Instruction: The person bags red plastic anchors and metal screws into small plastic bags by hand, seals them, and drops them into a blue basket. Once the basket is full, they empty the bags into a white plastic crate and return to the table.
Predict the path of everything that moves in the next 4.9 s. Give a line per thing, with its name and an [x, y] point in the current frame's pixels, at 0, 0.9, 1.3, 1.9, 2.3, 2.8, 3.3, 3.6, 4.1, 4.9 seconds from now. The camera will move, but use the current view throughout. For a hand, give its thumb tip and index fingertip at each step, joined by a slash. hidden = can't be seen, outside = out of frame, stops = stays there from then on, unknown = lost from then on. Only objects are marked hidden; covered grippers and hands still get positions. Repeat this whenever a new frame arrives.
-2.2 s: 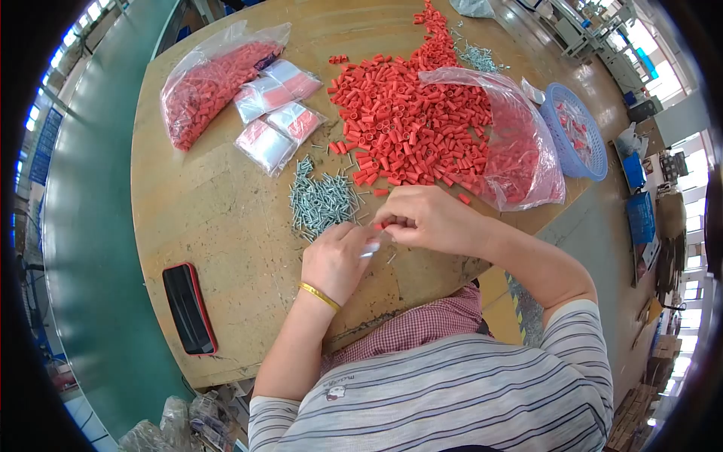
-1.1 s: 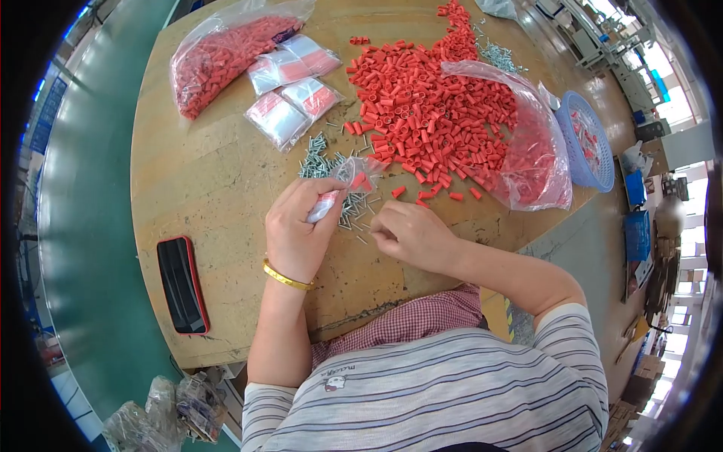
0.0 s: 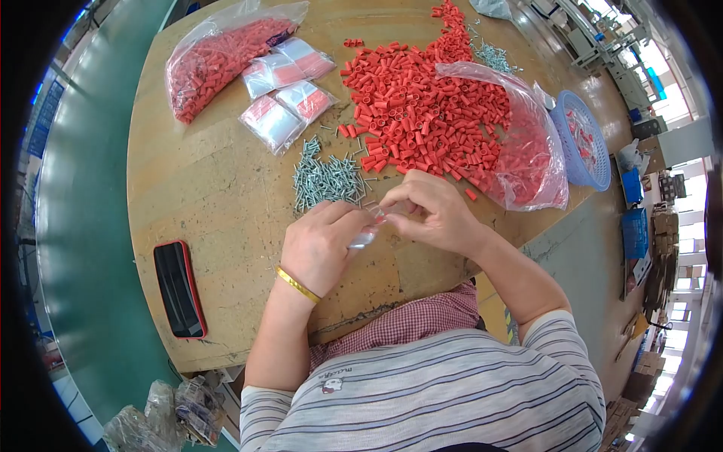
bunch of empty small plastic bags: [361, 240] [341, 223] [340, 223] [370, 237] [479, 264] [554, 259] [590, 279] [606, 261] [624, 204] [606, 160]
small clear zip bag: [378, 216] [389, 220] [380, 227] [633, 149] hidden hidden hidden hidden hidden hidden
metal screw: [381, 210] [392, 221] [386, 227] hidden hidden hidden hidden hidden hidden hidden
left hand: [363, 234]/[368, 222] [369, 216]/[368, 215] [371, 219]/[369, 218] [393, 243]/[395, 237] [488, 269]/[482, 268] [550, 267]/[547, 271] [591, 288]/[586, 289] [608, 269]/[603, 270] [628, 209]/[624, 211] [607, 155]/[604, 157]
right hand: [393, 216]/[390, 205] [405, 212]/[402, 212] [388, 217]/[391, 215] [636, 163]/[640, 160] [534, 297]/[530, 298] [507, 293]/[508, 291] [533, 300]/[533, 297] [535, 304]/[533, 300] [581, 278]/[578, 280] [609, 213]/[605, 214]

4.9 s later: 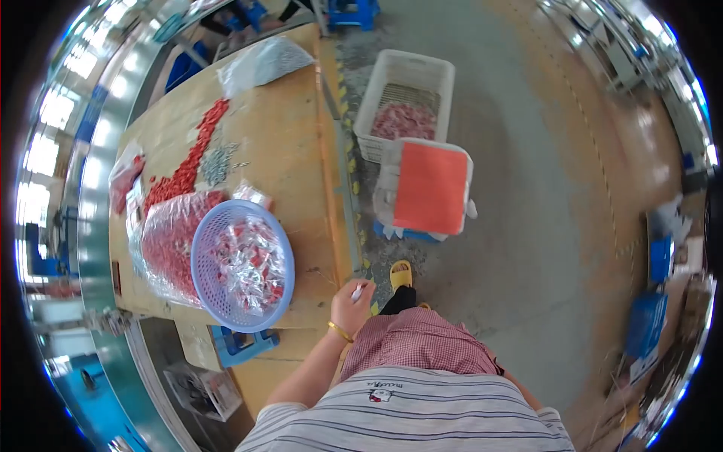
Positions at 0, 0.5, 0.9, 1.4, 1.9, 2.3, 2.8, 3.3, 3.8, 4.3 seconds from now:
white plastic crate: [404, 104] [404, 104] [404, 104] [404, 104] [404, 104] [410, 112] [473, 118] [504, 233] [469, 310] [430, 320]
bunch of empty small plastic bags: [357, 294] [352, 267] [354, 266] [329, 197] [333, 201] [324, 208] [325, 204] [330, 207] [360, 409] [278, 407]
left hand: [367, 285]/[368, 286] [354, 262]/[353, 257] [354, 260]/[354, 256] [331, 187]/[330, 181] [325, 195]/[324, 193] [318, 204]/[315, 201] [323, 198]/[320, 195] [337, 207]/[336, 206] [369, 408]/[369, 405] [285, 405]/[287, 403]
right hand: [470, 350]/[470, 347] [453, 293]/[457, 293] [454, 285]/[454, 286] [477, 223]/[475, 223] [436, 152]/[435, 150] [435, 146]/[435, 145] [507, 165]/[509, 164] [495, 274]/[501, 273] [429, 336]/[435, 340] [372, 327]/[373, 326]

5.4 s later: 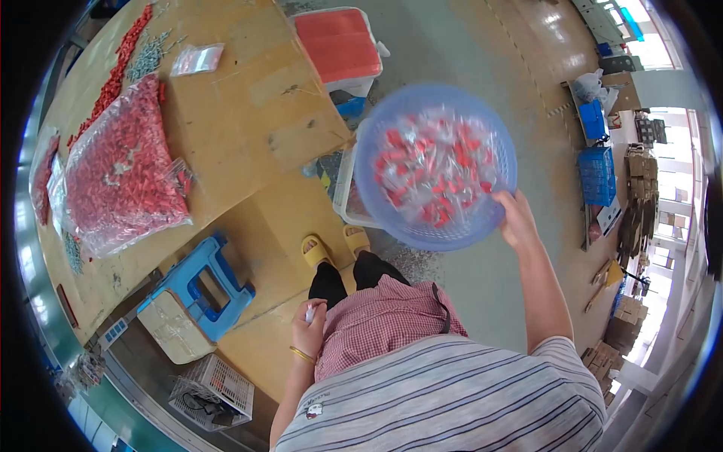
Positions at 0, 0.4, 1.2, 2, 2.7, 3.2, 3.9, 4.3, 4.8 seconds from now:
blue plastic basket: [436, 166] [440, 198] [482, 192] [301, 43] [219, 36] stops
bunch of empty small plastic bags: [310, 314] [324, 335] [352, 310] [176, 317] [123, 302] [121, 298] [115, 274] [119, 274] [136, 269]
small filled zip bag: [181, 176] [181, 176] [181, 176] [181, 176] [181, 176] [181, 176] [181, 176] [184, 181] [382, 194]
red plastic anchor: [163, 92] [163, 92] [163, 92] [163, 92] [163, 92] [171, 110] [190, 146] hidden hidden
left hand: [324, 305]/[325, 304] [334, 325]/[335, 324] [364, 300]/[364, 300] [184, 310]/[186, 306] [129, 292]/[132, 291] [127, 291]/[131, 289] [122, 268]/[126, 266] [128, 272]/[132, 270] [147, 267]/[151, 265]
right hand: [494, 192]/[488, 183] [451, 178]/[453, 159] [495, 166]/[492, 152] [358, 91]/[402, 64] [243, 80]/[263, 76] [156, 97]/[157, 79] [182, 136]/[183, 139] [178, 170]/[182, 169] [395, 192]/[405, 183]

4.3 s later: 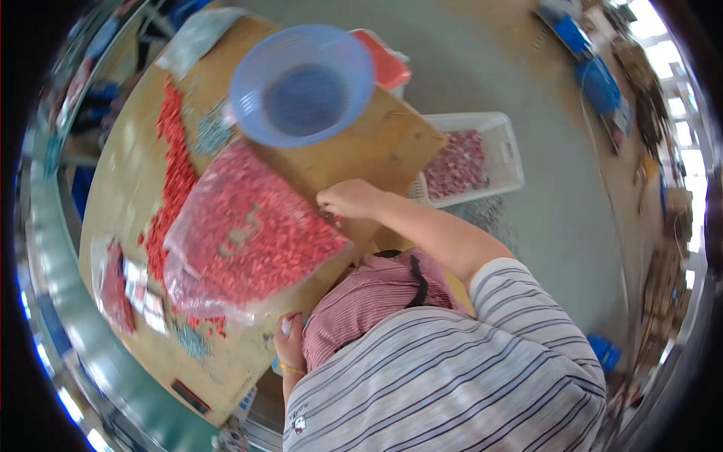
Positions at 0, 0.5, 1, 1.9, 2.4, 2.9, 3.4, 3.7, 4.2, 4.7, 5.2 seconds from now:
blue plastic basket: [302, 86] [302, 86] [298, 86] [307, 137] stops
bunch of empty small plastic bags: [286, 327] [307, 311] [301, 341] [256, 349] [259, 369] [235, 358] [236, 362] [228, 367] [215, 368] stops
small filled zip bag: [331, 216] [486, 168] hidden hidden hidden hidden hidden hidden hidden hidden hidden
left hand: [297, 318]/[298, 316] [321, 303]/[321, 300] [308, 332]/[310, 331] [260, 342]/[260, 349] [264, 364]/[257, 362] [243, 359]/[243, 354] [242, 364]/[245, 360] [232, 369]/[241, 367] [208, 361]/[224, 368] [204, 345]/[213, 349] [213, 363]/[213, 357]
right hand: [329, 207]/[328, 206] [496, 163]/[498, 155] [344, 138]/[339, 119] [351, 261]/[349, 267] [210, 331]/[210, 328] [210, 341]/[203, 333] [227, 328]/[219, 320] [209, 327]/[199, 320] [188, 321]/[179, 320] [224, 369]/[221, 362] [221, 359]/[223, 357]

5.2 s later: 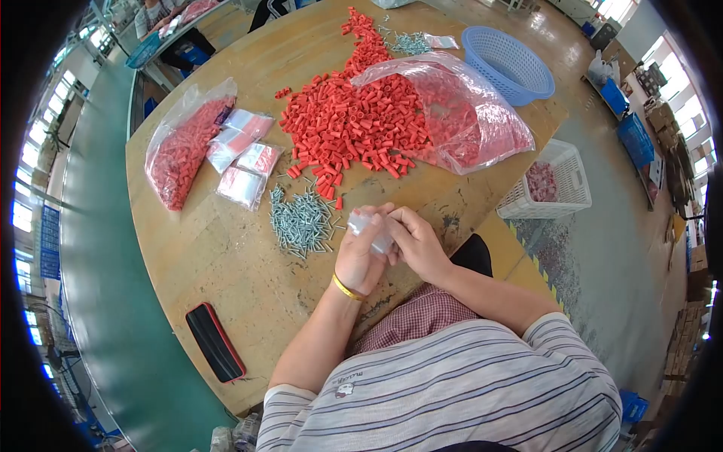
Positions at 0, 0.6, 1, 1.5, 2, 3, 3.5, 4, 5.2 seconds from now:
bunch of empty small plastic bags: [371, 231] [364, 238] [365, 232] [361, 236] [342, 238] [369, 240] [374, 241] [372, 240] [358, 234]
small clear zip bag: hidden [401, 217] [396, 221] [395, 228] [402, 221] [407, 244] [404, 244] [405, 242] [388, 230]
left hand: [374, 218]/[376, 210] [375, 221]/[374, 215] [386, 227]/[384, 226] [375, 220]/[368, 220] [361, 219]/[370, 220] [392, 237]/[391, 230] [395, 241]/[393, 237] [395, 238]/[392, 240] [378, 228]/[377, 226]
right hand: [387, 222]/[383, 225] [414, 203]/[410, 206] [409, 207]/[404, 208] [402, 215]/[398, 216] [409, 212]/[406, 215] [406, 228]/[406, 227] [403, 229]/[403, 229] [405, 226]/[401, 227] [398, 233]/[403, 229]

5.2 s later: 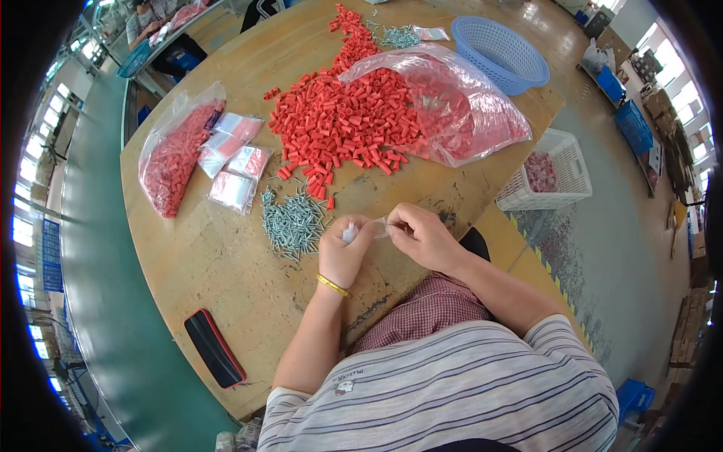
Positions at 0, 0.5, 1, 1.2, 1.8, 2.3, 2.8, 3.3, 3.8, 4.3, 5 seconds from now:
bunch of empty small plastic bags: [350, 234] [370, 242] [381, 250] [378, 248] [366, 239] [364, 242] [363, 241] [398, 267] [382, 255] [360, 245] [336, 229]
small clear zip bag: [381, 228] [390, 225] [398, 241] [394, 240] [386, 229] [372, 225] [371, 227] [411, 255] [393, 243] [370, 229] [376, 227]
red plastic anchor: hidden hidden hidden hidden [335, 176] [368, 206] [369, 223] [407, 259] [391, 249] [370, 230] [374, 237]
metal screw: hidden hidden hidden hidden hidden hidden hidden hidden [337, 198] [369, 216] [382, 232]
left hand: [371, 227]/[369, 225] [378, 241]/[379, 233] [381, 252]/[379, 244] [379, 248]/[376, 239] [369, 239]/[364, 233] [364, 239]/[365, 229] [367, 240]/[365, 230] [399, 265]/[403, 257] [383, 254]/[384, 246] [362, 242]/[362, 232] [356, 223]/[356, 219]
right hand: [391, 231]/[396, 228] [398, 225]/[401, 224] [333, 206]/[324, 192] [328, 200]/[322, 192] [339, 180]/[335, 173] [378, 214]/[371, 202] [384, 219]/[379, 213] [331, 222]/[330, 211] [344, 197]/[341, 191] [377, 219]/[374, 213] [386, 212]/[385, 212]

